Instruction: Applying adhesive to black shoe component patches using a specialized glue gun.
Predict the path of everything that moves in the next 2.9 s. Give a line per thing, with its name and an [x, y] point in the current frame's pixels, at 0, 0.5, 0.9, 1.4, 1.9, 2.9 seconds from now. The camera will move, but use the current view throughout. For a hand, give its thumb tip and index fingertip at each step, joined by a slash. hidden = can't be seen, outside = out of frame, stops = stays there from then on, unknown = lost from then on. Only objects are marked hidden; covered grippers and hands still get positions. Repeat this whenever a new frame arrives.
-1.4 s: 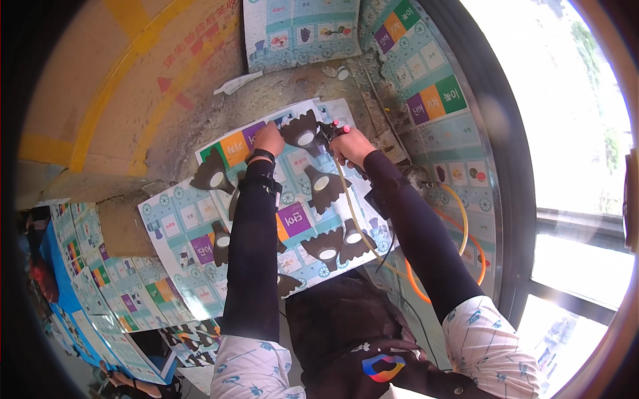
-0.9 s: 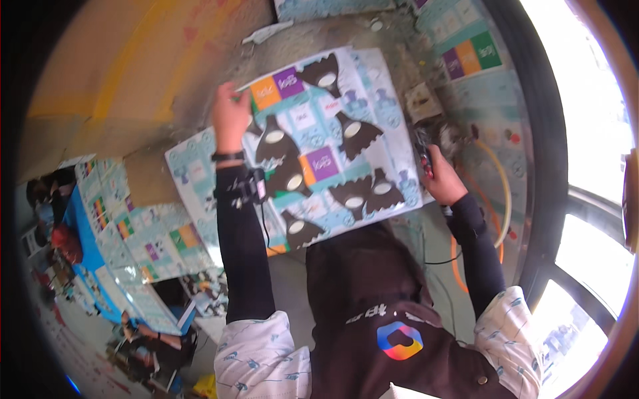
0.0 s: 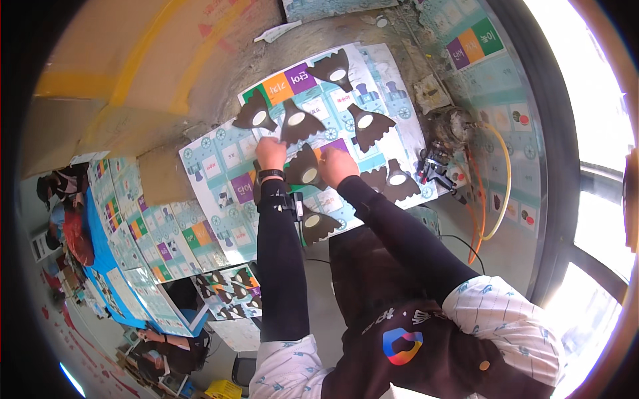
black shoe patch with oval hole: [305, 170] [302, 172] [324, 156] [325, 151] stops
black shoe patch with oval hole: [258, 182] [267, 182] [270, 179] [283, 158] stops
black shoe patch with oval hole: [374, 180] [374, 180] [374, 180] [374, 180] [374, 180] [354, 192]
left hand: [284, 141]/[275, 141] [257, 199]/[247, 201] [261, 193]/[256, 191] [303, 232]/[289, 232] [308, 237]/[298, 236] [324, 182]/[319, 176]
right hand: [322, 162]/[326, 159] [310, 150]/[314, 148] [329, 134]/[334, 130] [418, 189]/[422, 181] [404, 197]/[412, 185] [403, 191]/[414, 183]

